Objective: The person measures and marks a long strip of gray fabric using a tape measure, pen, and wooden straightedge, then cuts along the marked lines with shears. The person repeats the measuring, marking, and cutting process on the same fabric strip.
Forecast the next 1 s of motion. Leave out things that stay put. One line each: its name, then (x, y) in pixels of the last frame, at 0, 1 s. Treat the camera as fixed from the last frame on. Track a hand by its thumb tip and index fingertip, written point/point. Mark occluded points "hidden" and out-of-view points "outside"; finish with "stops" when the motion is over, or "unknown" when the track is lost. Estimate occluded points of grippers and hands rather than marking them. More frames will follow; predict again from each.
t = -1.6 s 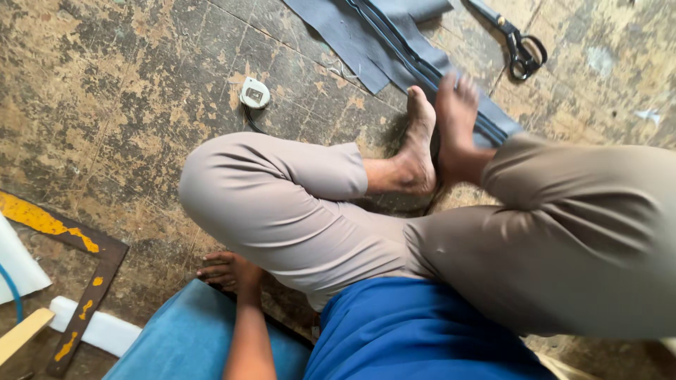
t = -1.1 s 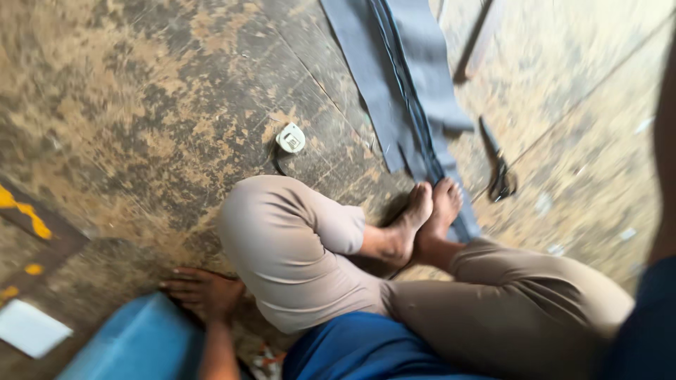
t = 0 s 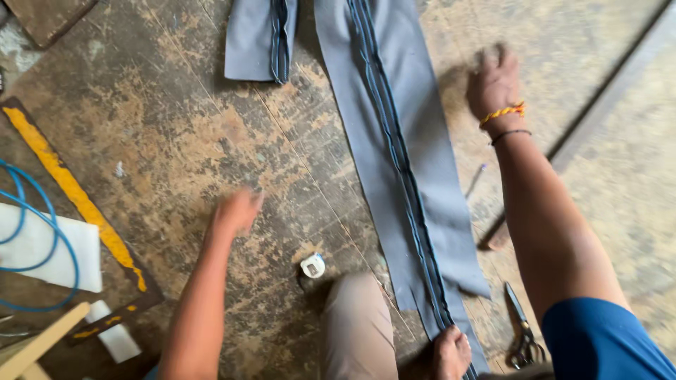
long gray fabric strip with zipper: (393, 137) (355, 25)
left hand: (261, 198)/(250, 206) outside
right hand: (464, 66)/(474, 42) (466, 60)/(489, 35)

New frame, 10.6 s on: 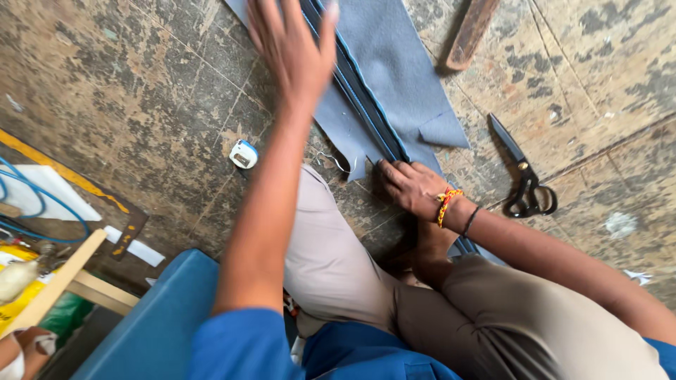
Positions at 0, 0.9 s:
long gray fabric strip with zipper: (364, 79) (336, 47)
right hand: (397, 192)/(385, 180) (411, 140)/(408, 124)

